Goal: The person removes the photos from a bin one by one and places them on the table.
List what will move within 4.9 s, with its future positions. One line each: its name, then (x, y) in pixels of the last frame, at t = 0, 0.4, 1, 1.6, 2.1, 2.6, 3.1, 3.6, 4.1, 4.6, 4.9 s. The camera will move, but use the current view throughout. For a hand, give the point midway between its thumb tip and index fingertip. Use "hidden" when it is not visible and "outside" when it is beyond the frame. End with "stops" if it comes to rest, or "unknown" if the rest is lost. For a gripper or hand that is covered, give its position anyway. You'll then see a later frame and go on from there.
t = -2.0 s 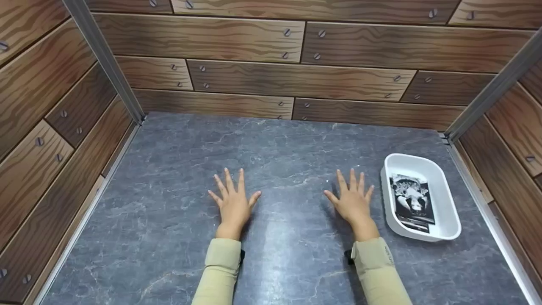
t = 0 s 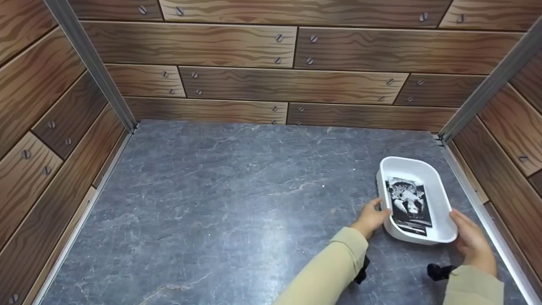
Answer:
white plastic bin: (417, 200) (416, 200) (360, 183) (276, 176) (264, 178) stops
black-and-white portrait photo with ornate pattern: (408, 200) (406, 201) (356, 185) (278, 177) (266, 178) (262, 178) (265, 178) (259, 181) stops
left hand: (391, 206) (392, 208) (338, 192) (259, 187) (246, 189) stops

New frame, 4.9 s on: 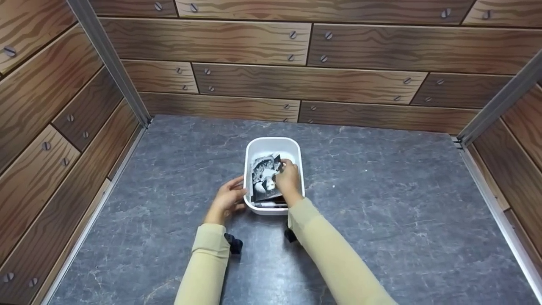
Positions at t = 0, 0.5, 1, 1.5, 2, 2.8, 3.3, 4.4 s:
black-and-white portrait photo with ornate pattern: (268, 177) (296, 151) (331, 163) (327, 167) stops
right hand: (288, 171) (316, 153) (347, 167) (347, 172) (350, 163) (286, 160) (284, 176) (285, 174)

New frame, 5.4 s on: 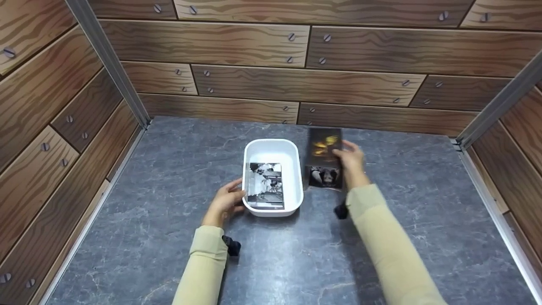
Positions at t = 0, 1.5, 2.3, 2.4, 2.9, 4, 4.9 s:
dark photo with golden figure: (324, 147) (364, 173) stops
black-and-white scene photo: (265, 186) (265, 186) (265, 186) (265, 186) (264, 184) (265, 181) (286, 153)
right hand: (345, 151) (386, 174) (314, 152) (304, 156) (285, 176) (286, 179) (307, 157)

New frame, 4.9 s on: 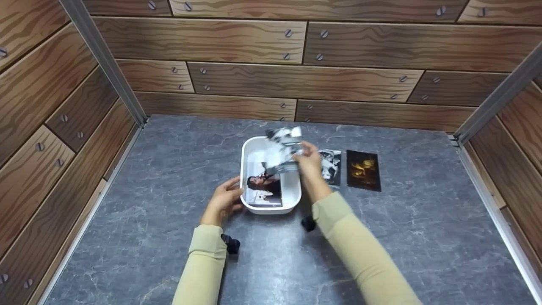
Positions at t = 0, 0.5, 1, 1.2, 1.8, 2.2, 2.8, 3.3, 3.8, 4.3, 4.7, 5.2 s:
black-and-white scene photo: (284, 151) (362, 148) (392, 169) (403, 177) stops
right hand: (305, 154) (381, 155) unknown

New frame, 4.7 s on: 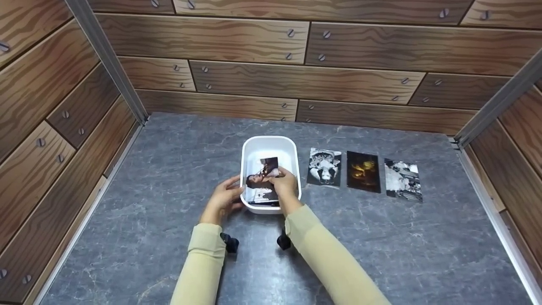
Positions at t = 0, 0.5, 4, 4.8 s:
color photo of a long-haired person: (263, 180) (263, 178) (448, 211) (448, 211)
right hand: (283, 176) (284, 177) (457, 187) (303, 155)

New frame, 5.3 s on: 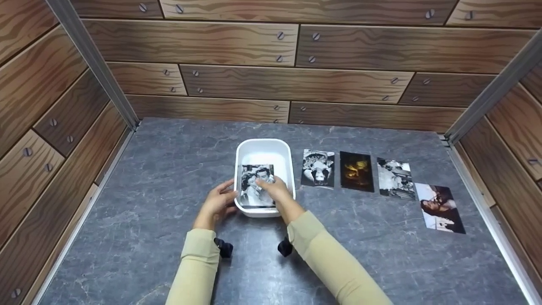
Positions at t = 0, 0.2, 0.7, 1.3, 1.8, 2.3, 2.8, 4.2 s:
black-and-white photo of a couple: (257, 185) (257, 185) (257, 184) (263, 170) (305, 182) (325, 211) (326, 218) (326, 218)
right hand: (275, 181) (272, 181) (275, 179) (285, 169) (327, 183) (346, 211) (347, 222) (274, 177)

